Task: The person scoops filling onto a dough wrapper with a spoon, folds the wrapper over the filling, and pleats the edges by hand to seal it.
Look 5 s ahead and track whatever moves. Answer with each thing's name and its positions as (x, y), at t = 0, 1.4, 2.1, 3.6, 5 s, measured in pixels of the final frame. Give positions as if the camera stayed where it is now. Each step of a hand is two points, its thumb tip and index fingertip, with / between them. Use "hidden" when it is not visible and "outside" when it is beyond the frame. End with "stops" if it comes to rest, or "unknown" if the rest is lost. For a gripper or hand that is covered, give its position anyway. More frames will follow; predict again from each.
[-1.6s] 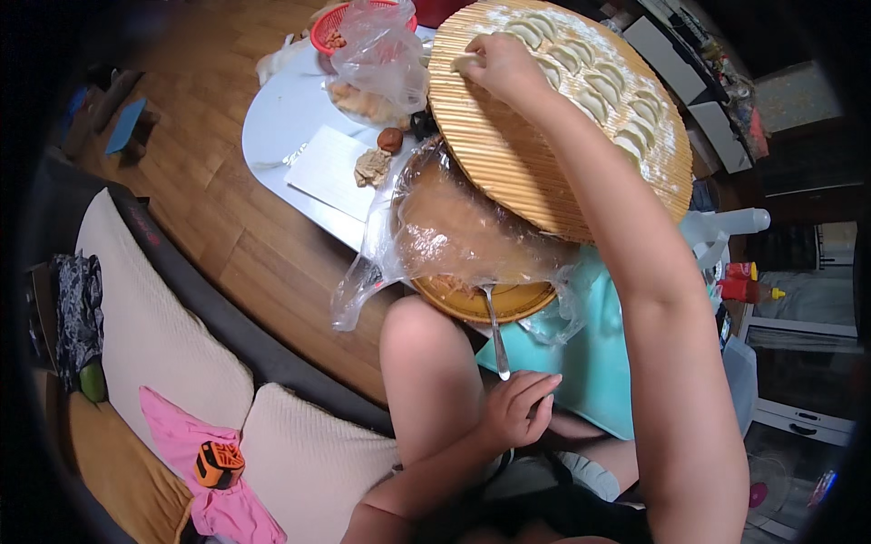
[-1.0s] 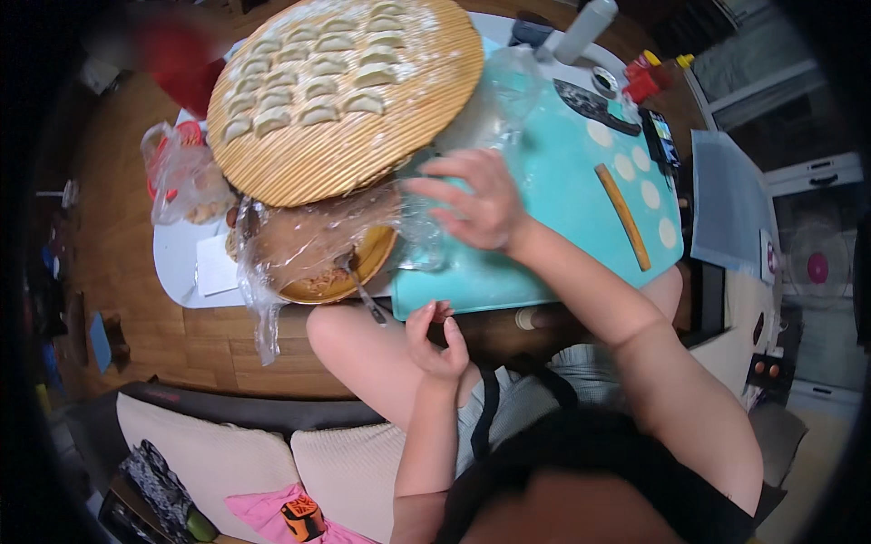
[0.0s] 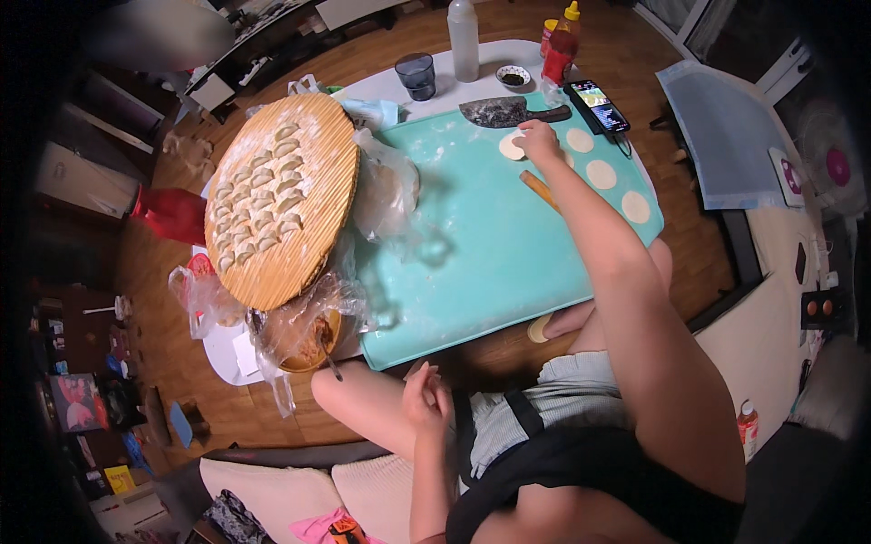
round dough wrapper: (513, 146) (344, 450) (347, 456) stops
metal spoon: (329, 356) (320, 334) (294, 343) (294, 326) (332, 337)
left hand: (430, 381)/(423, 364) (361, 406)/(372, 375) (364, 411)/(374, 381) (364, 410)/(376, 379) (371, 408)/(384, 378)
right hand: (515, 143)/(526, 132) (328, 321)/(317, 323) (305, 335)/(296, 338) (305, 311)/(291, 318) (350, 321)/(337, 324)

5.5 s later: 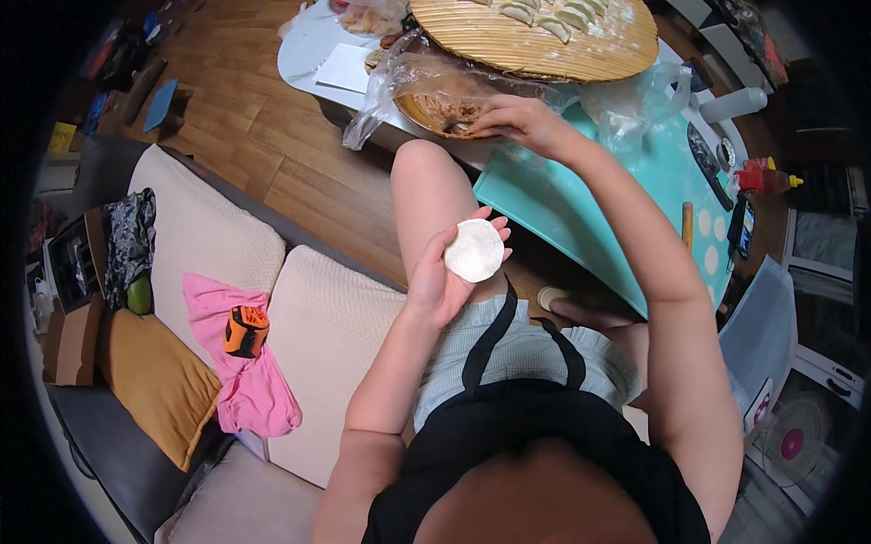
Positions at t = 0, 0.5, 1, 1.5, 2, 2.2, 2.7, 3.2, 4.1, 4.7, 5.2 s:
round dough wrapper: (473, 249) (474, 248) (463, 231) (445, 189) (492, 196) (546, 218) (602, 249) (594, 255) (595, 286) (592, 299) (591, 304)
metal spoon: (476, 129) (503, 129) (500, 129) (494, 127) (597, 202) (640, 223) (610, 277) (669, 279) (672, 313) (672, 267) (660, 270)
right hand: (492, 132)/(475, 125) (520, 139)/(508, 129) (530, 126)/(515, 124) (531, 120)/(516, 123) (652, 205)/(624, 196) (690, 232)/(662, 220) (607, 327)/(609, 320) (704, 336)/(695, 313) (735, 348)/(710, 328) (734, 262)/(711, 263) (711, 250)/(689, 255)

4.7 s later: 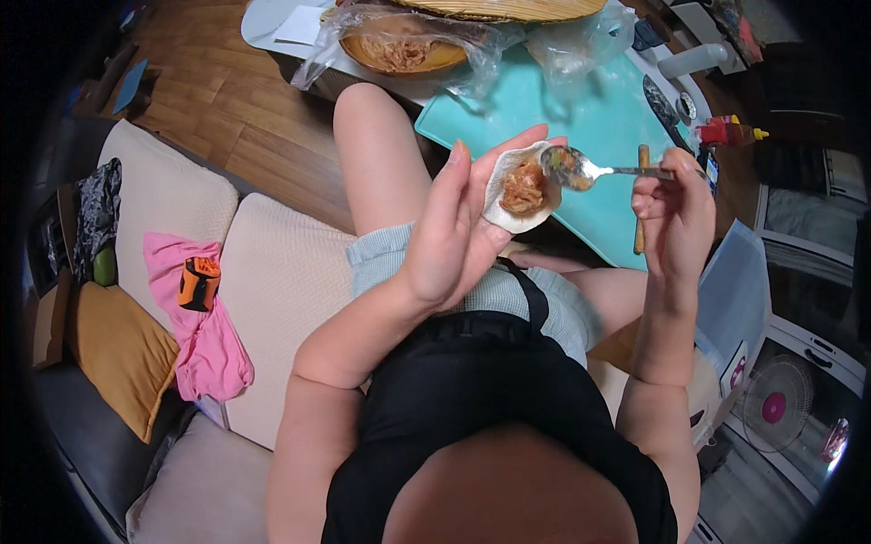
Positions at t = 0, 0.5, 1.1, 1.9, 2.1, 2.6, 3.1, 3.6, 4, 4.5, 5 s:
round dough wrapper: (523, 188) (522, 193) (523, 198) (502, 194) (486, 181) (384, 146) (437, 167) (550, 224) (555, 248) (551, 255) (554, 246)
metal spoon: (615, 170) (606, 179) (601, 219) (626, 182) (621, 166) (438, 76) stops
left hand: (459, 135)/(543, 131) (468, 141)/(542, 138) (472, 140)/(546, 153) (451, 139)/(522, 149) (431, 133)/(503, 135) (328, 135)/(390, 105) (381, 122)/(454, 119) (549, 225)/(527, 170) (515, 259)/(544, 247) (523, 277)/(543, 289) (531, 285)/(544, 282)
right hand: (685, 165)/(659, 165) (659, 159)/(636, 164) (697, 201)/(665, 208) (707, 174)/(678, 181) (723, 198)/(688, 187) (470, 103)/(458, 80) (500, 127)/(473, 115) (576, 196)/(537, 195) (582, 210)/(535, 212) (585, 224)/(533, 217) (573, 211)/(534, 202)

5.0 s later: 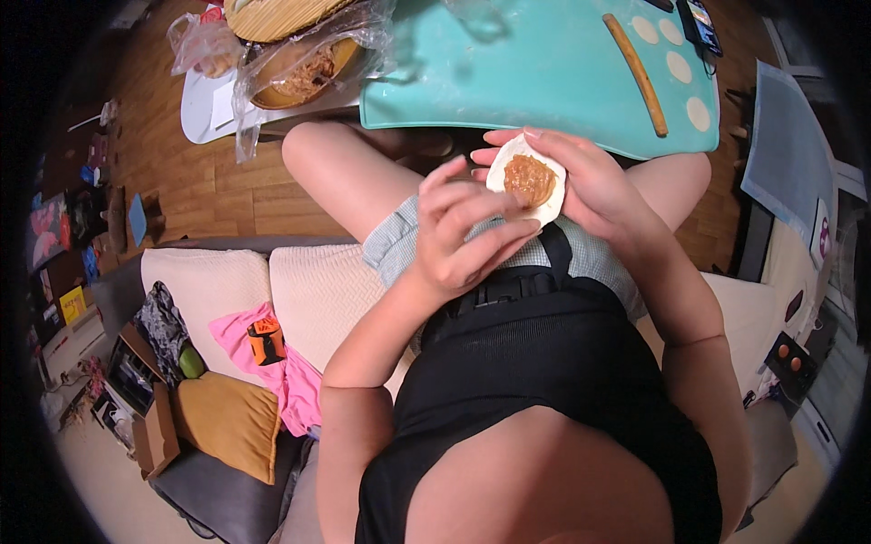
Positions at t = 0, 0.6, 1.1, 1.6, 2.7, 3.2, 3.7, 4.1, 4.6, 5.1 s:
round dough wrapper: (528, 180) (539, 175) (544, 182) (525, 186) (536, 196) (553, 194) (519, 174) (514, 193) (532, 196) (529, 176)
left hand: (525, 232)/(528, 226) (534, 180)/(526, 158) (531, 190)/(529, 168) (506, 188)/(513, 159) (528, 208)/(527, 185) (529, 209)/(530, 183) (515, 205)/(496, 148) (524, 197)/(512, 165) (515, 199)/(514, 187) (500, 215)/(466, 139)
right hand: (531, 130)/(488, 142) (530, 213)/(498, 136) (527, 212)/(506, 98) (537, 204)/(525, 163) (548, 210)/(539, 188) (532, 217)/(526, 151) (537, 174)/(527, 155) (536, 187)/(521, 179) (538, 199)/(532, 157) (530, 190)/(532, 139)

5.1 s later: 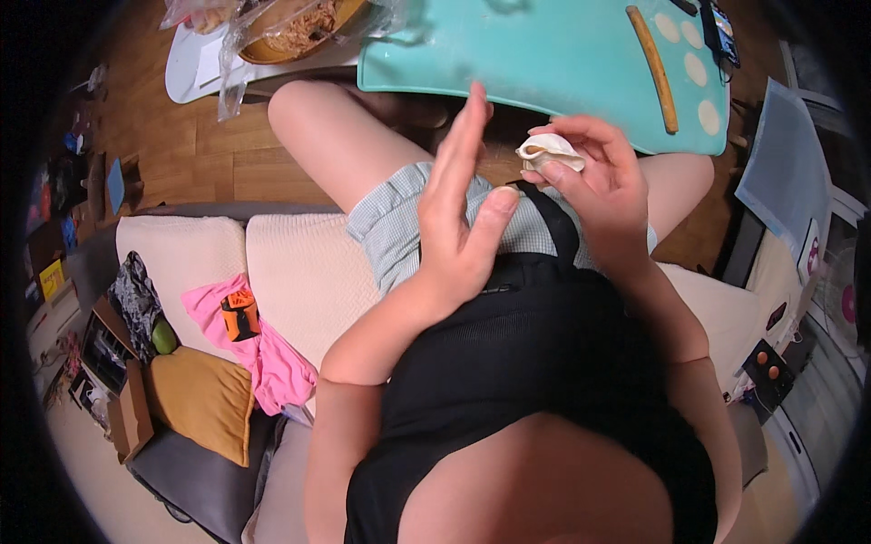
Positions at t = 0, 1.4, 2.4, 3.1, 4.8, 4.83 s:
round dough wrapper: (548, 154) (538, 163) (537, 165) stops
left hand: (518, 192)/(487, 105) (531, 181)/(530, 134) (515, 183)/(500, 150) (518, 186)/(516, 153) (514, 174)/(506, 145) (513, 172)/(505, 146)
right hand: (548, 169)/(555, 115) (569, 174)/(547, 157) (565, 167)/(549, 147) (547, 181)/(536, 163) (543, 176)/(541, 147) (542, 177)/(539, 147)

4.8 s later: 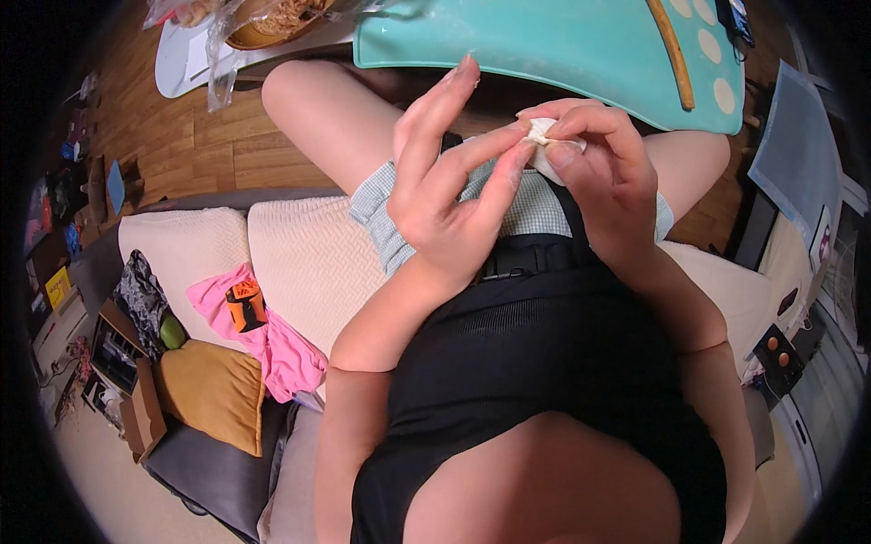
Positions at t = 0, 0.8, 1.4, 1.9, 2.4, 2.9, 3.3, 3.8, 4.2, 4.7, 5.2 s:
round dough wrapper: (548, 146) (554, 155) (542, 158) (546, 155) (566, 128) (594, 143) (589, 141) (594, 138) (604, 144) (582, 152) (576, 145)
left hand: (526, 149)/(517, 122) (540, 162)/(528, 127) (542, 184)/(528, 123) (536, 162)/(548, 137) (564, 158)/(552, 87) (577, 171)/(580, 102) (579, 171)/(579, 110) (587, 166)/(560, 112) (592, 170)/(584, 125) (586, 172)/(573, 126) (597, 168)/(581, 101)
right hand: (559, 155)/(555, 123) (591, 144)/(548, 139) (536, 189)/(554, 108) (538, 190)/(557, 96) (584, 156)/(583, 92) (602, 181)/(630, 157) (591, 168)/(625, 137) (599, 164)/(614, 93) (602, 169)/(619, 101) (603, 160)/(610, 125) (602, 163)/(596, 124)

